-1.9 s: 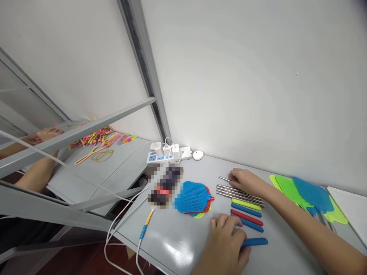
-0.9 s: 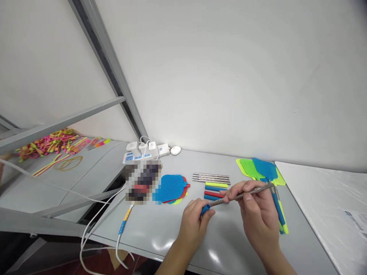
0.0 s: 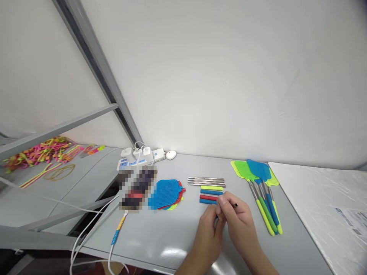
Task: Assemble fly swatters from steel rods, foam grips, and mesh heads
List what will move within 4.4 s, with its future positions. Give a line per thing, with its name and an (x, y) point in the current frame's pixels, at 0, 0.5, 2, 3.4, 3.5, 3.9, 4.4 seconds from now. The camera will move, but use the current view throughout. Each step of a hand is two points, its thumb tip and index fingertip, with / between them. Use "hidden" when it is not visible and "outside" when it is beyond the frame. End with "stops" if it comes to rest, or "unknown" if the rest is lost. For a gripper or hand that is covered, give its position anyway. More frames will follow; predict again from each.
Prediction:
telescopic steel rod: (228, 209) (224, 204) (242, 226) (201, 218) (200, 221) (200, 220) (222, 221)
blue foam grip: (216, 221) hidden hidden (232, 222) (231, 225) (230, 226) hidden
blue mesh swatter head: (167, 192) (167, 192) (167, 192) (168, 193) (168, 194) (166, 191) (195, 210)
left hand: (224, 213)/(229, 215) (216, 218)/(225, 216) (209, 221)/(211, 210) (171, 206)/(168, 193) (170, 207)/(168, 194) (165, 206)/(167, 201) (179, 222)/(194, 215)
right hand: (220, 196)/(224, 216) (213, 195)/(214, 214) (230, 216)/(227, 214) (207, 219)/(203, 215) (204, 221)/(202, 219) (204, 220)/(201, 219) (218, 223)/(215, 212)

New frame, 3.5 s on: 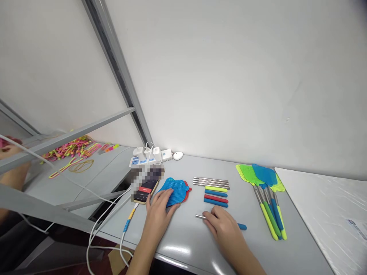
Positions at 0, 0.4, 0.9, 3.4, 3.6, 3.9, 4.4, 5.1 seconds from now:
telescopic steel rod: (203, 218) (203, 217) (224, 218) hidden hidden (207, 215) (203, 211) (200, 209)
blue foam grip: (233, 225) (232, 225) hidden hidden hidden (213, 225) (212, 224) (215, 223)
blue mesh swatter head: (174, 191) (172, 188) (199, 206) hidden (191, 196) (185, 186) (175, 183) (165, 189)
left hand: (176, 203)/(174, 191) (171, 201)/(173, 197) (184, 215)/(197, 210) unknown
right hand: (207, 218)/(205, 217) (207, 218)/(204, 217) (220, 219)/(217, 209) unknown

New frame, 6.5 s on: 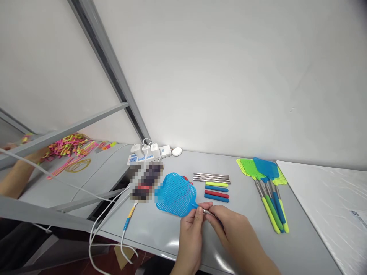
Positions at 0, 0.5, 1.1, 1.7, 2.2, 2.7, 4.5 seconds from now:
telescopic steel rod: (206, 212) (199, 213) (201, 208) (204, 199) (204, 189) (187, 187) (267, 208)
blue foam grip: hidden hidden (271, 236) (332, 236) (334, 231) (338, 229) hidden
blue mesh swatter head: (175, 195) (138, 194) (142, 189) (112, 177) (130, 166) (109, 163) (150, 188)
left hand: (199, 207)/(206, 204) (166, 198)/(173, 198) (200, 205)/(207, 206) (161, 181)/(166, 184) (212, 186)/(220, 187) (205, 180)/(200, 200) (154, 187)/(168, 193)
right hand: (210, 216)/(207, 217) (236, 225)/(240, 232) (227, 220)/(232, 226) (279, 223)/(288, 233) (281, 217)/(289, 224) (288, 215)/(296, 220) (352, 214)/(346, 222)

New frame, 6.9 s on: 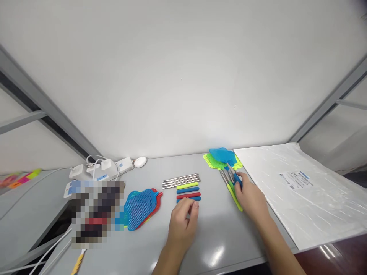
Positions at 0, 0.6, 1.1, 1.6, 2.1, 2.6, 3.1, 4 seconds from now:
blue foam grip: (240, 183) (237, 186) (238, 192) stops
telescopic steel rod: (181, 177) (181, 177) (181, 177) (182, 182) (184, 176) (224, 184) (250, 209) (230, 233)
blue foam grip: (190, 199) (190, 199) (190, 199) (190, 199) (190, 199) (189, 204) (192, 218) (185, 239)
left hand: (198, 206)/(199, 214) (194, 204)/(194, 215) (179, 216)/(181, 201) (180, 218)/(184, 211) (180, 219)/(183, 218) (182, 219)/(184, 217) (187, 222)/(187, 212) (189, 243)/(192, 231)
right hand: (239, 183)/(238, 175) (236, 185)/(237, 179) (187, 175)/(186, 174) (177, 179)/(179, 180) (181, 175)/(181, 177) (220, 184)/(218, 183) (244, 205)/(243, 205) (238, 210)/(234, 244)

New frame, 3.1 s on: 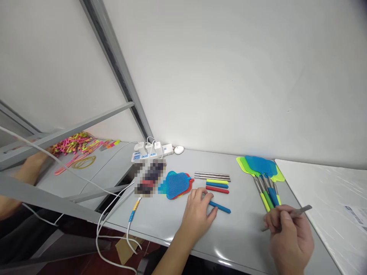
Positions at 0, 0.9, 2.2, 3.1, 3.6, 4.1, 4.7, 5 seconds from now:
telescopic steel rod: (288, 218) (263, 223) (211, 190) (205, 187) (201, 190) (197, 194) (228, 209) (226, 207)
blue foam grip: (218, 206) (211, 218) (211, 203) (208, 202) hidden hidden hidden hidden
left hand: (214, 207)/(215, 199) (215, 222)/(220, 214) (216, 200)/(221, 201) (216, 196)/(221, 191) (216, 197)/(222, 195) (209, 199)/(215, 192) (174, 197)/(178, 185) (172, 199)/(184, 190)
right hand: (281, 211)/(279, 210) (276, 206)/(265, 233) (211, 179)/(213, 199) (202, 178)/(212, 193) (202, 182)/(212, 196) (195, 195)/(189, 194) (224, 209)/(220, 198) (223, 208)/(221, 196)

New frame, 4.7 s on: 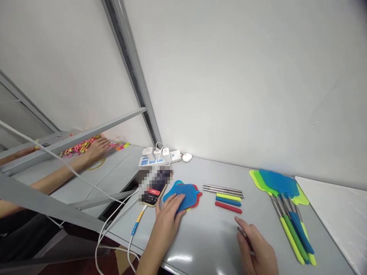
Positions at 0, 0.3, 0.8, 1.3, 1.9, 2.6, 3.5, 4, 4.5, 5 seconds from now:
telescopic steel rod: (244, 235) (243, 233) (250, 270) (249, 274) outside hidden (213, 262) outside outside outside
blue mesh swatter head: (183, 195) (190, 202) (225, 223) (192, 236) outside outside (177, 232) (189, 238) (200, 227) (199, 226)
left hand: (181, 210)/(186, 197) (180, 215)/(193, 207) (220, 236)/(225, 217) (206, 249)/(220, 240) outside outside (192, 240)/(203, 247) (206, 261)/(220, 268) (212, 250)/(225, 245) (207, 250)/(220, 255)
right hand: (240, 235)/(234, 219) (239, 233)/(236, 218) (251, 252)/(238, 233) outside/(248, 262) unknown

